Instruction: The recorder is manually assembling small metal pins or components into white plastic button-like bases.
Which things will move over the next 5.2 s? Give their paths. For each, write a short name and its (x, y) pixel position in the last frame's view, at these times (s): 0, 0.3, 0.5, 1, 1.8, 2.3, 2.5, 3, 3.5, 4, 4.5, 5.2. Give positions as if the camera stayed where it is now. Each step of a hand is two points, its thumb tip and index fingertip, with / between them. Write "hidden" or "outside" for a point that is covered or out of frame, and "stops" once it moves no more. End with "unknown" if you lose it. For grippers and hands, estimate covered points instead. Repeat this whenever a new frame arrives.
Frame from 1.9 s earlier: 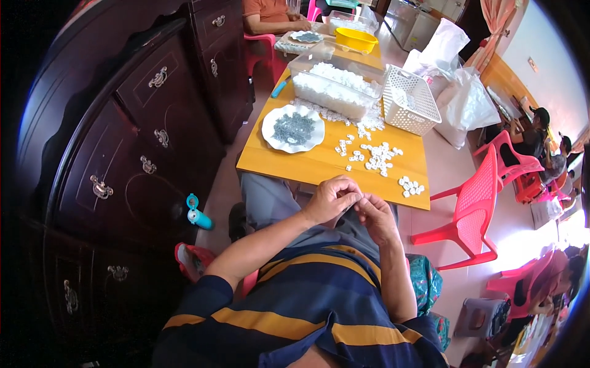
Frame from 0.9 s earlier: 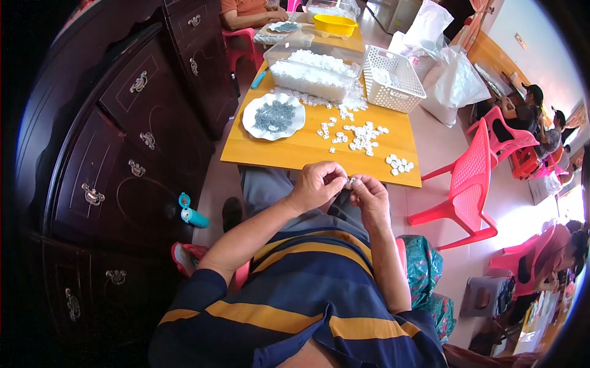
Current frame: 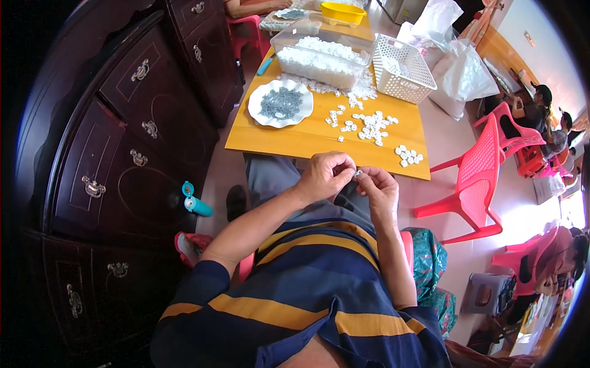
white plastic base: (359, 172) (357, 173) (360, 171) (368, 169) (381, 165) (386, 164) (388, 164) (384, 164) (382, 163) (380, 164) (377, 165) (374, 167)
white plastic cap: hidden hidden hidden hidden hidden (372, 142) (373, 141) (366, 162) (364, 163) (365, 158) (367, 157) (369, 163)
left hand: (351, 171)/(350, 171) (351, 172)/(350, 171) (351, 170)/(352, 169) (357, 143)/(359, 134) (359, 141)/(360, 140) (374, 151)/(374, 149) (373, 151)/(371, 149) (366, 159)/(367, 160) (363, 164)/(370, 161) (364, 159)/(368, 153) (366, 161)/(371, 155) (367, 166)/(372, 158)

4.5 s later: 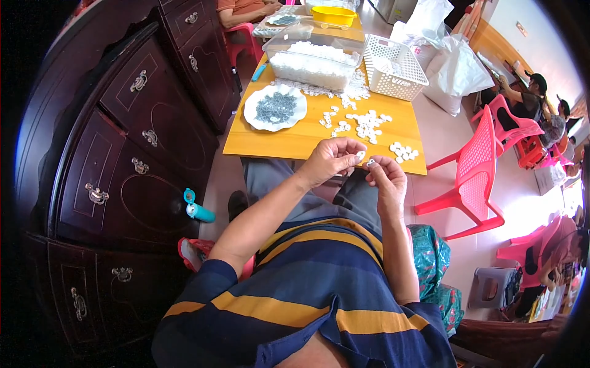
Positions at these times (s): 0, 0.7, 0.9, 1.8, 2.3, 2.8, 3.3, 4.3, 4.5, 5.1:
white plastic base: (371, 162) (368, 164) (366, 165) (359, 167) (357, 169) (361, 168) (359, 168) (383, 161) (387, 158) hidden
white plastic cap: (360, 155) (362, 160) (362, 160) (359, 166) (357, 168) (360, 167) (358, 167) (383, 161) (387, 158) hidden
left hand: (360, 159)/(365, 152) (361, 164)/(365, 155) (361, 164)/(364, 156) (361, 172)/(364, 155) (359, 175)/(361, 163) (361, 171)/(363, 161) (361, 171)/(363, 161) (333, 141)/(333, 134) (334, 136)/(332, 133) (336, 127)/(333, 129)
right hand: (373, 163)/(372, 158) (370, 165)/(369, 161) (369, 165)/(368, 162) (366, 165)/(360, 165) (367, 166)/(358, 168) (367, 165)/(359, 170) (367, 165)/(358, 169) (388, 155)/(389, 160) (393, 152)/(396, 157) (372, 141)/(374, 140)

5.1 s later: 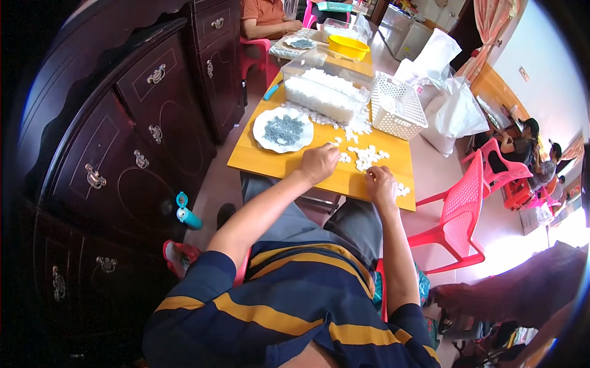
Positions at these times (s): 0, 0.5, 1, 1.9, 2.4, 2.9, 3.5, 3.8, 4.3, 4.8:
left hand: (337, 157)/(334, 159) (338, 176)/(334, 178) (344, 176)/(345, 170) (334, 166)/(332, 166) (339, 169)/(337, 169) (351, 180)/(350, 179) (351, 182)/(350, 180) (354, 187)/(351, 184) (354, 187)/(354, 185) (351, 184)/(350, 183)
right hand: (368, 175)/(370, 173) (363, 169)/(368, 171) (358, 174)/(360, 175) (343, 175)/(345, 171) (348, 175)/(349, 175) (358, 179)/(353, 183) (356, 185)/(352, 181) (359, 187)/(355, 187) (362, 188)/(362, 186) (361, 190)/(360, 189)

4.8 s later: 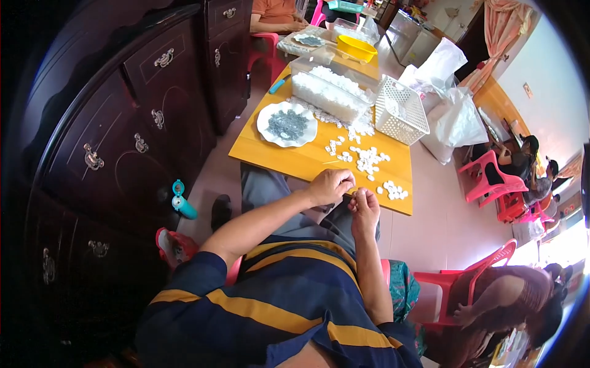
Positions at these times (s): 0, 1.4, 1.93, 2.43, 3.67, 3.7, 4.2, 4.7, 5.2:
white plastic base: (356, 191) (352, 192) (353, 192) (354, 191) (371, 192) stops
white plastic cap: hidden hidden hidden hidden (358, 169) (356, 173) (355, 182) stops
left hand: (351, 184)/(350, 183) (352, 188)/(349, 187) (352, 188)/(350, 188) (351, 187)/(351, 186) (360, 180)/(360, 176) (358, 181)/(359, 178) (353, 186)/(358, 180) (349, 183)/(350, 180) (348, 175)/(348, 178)
right hand: (361, 191)/(359, 190) (355, 194)/(355, 192) (356, 193)/(356, 191) (356, 192)/(355, 191) (375, 193)/(376, 190) stops

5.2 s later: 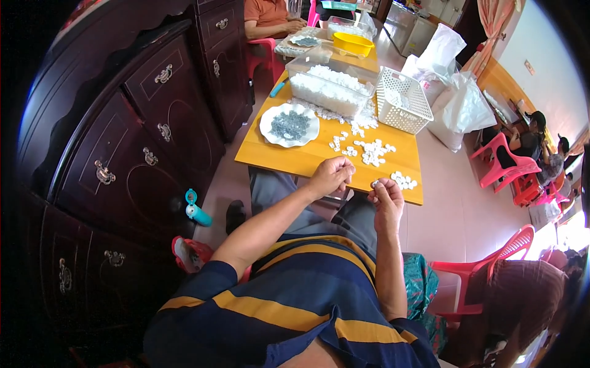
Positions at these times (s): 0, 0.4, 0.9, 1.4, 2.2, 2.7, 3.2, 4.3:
white plastic base: (375, 184) (371, 185) (367, 187) (365, 187) (365, 187) (363, 187) stops
white plastic cap: (358, 173) (357, 173) (362, 178) (362, 179) (363, 180) (362, 184) stops
left hand: (353, 168)/(353, 172) (357, 176)/(359, 170) (360, 181)/(365, 174) (361, 183)/(366, 176) (361, 184)/(366, 177) (362, 188)/(365, 182) (363, 197)/(367, 178) (361, 193)/(361, 183)
right hand: (379, 183)/(380, 181) (375, 185)/(375, 182) (370, 186)/(371, 183) (368, 187)/(369, 184) (369, 187)/(368, 184) (367, 187)/(365, 185) (366, 187)/(360, 187) (366, 187)/(360, 188)

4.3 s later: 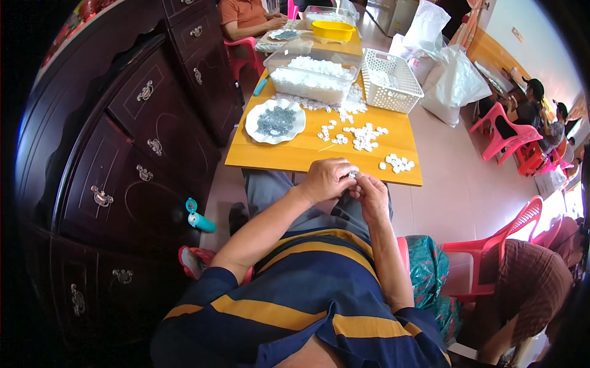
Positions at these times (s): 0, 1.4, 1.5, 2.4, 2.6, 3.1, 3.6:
white plastic base: (353, 175) (385, 173) (385, 173) (386, 165) stops
white plastic cap: (352, 174) (385, 173) (385, 173) (386, 165) stops
left hand: (356, 181)/(354, 171) (349, 150)/(353, 143) (350, 151)/(354, 143) (344, 180)/(346, 161) (338, 189)/(342, 172) (334, 183)/(337, 177) (332, 166)/(333, 162)
right hand: (360, 175)/(355, 176) (390, 171)/(389, 176) (391, 170)/(391, 175) (370, 156)/(370, 154) (350, 149)/(350, 147) (340, 147)/(342, 146) (338, 150)/(342, 150)

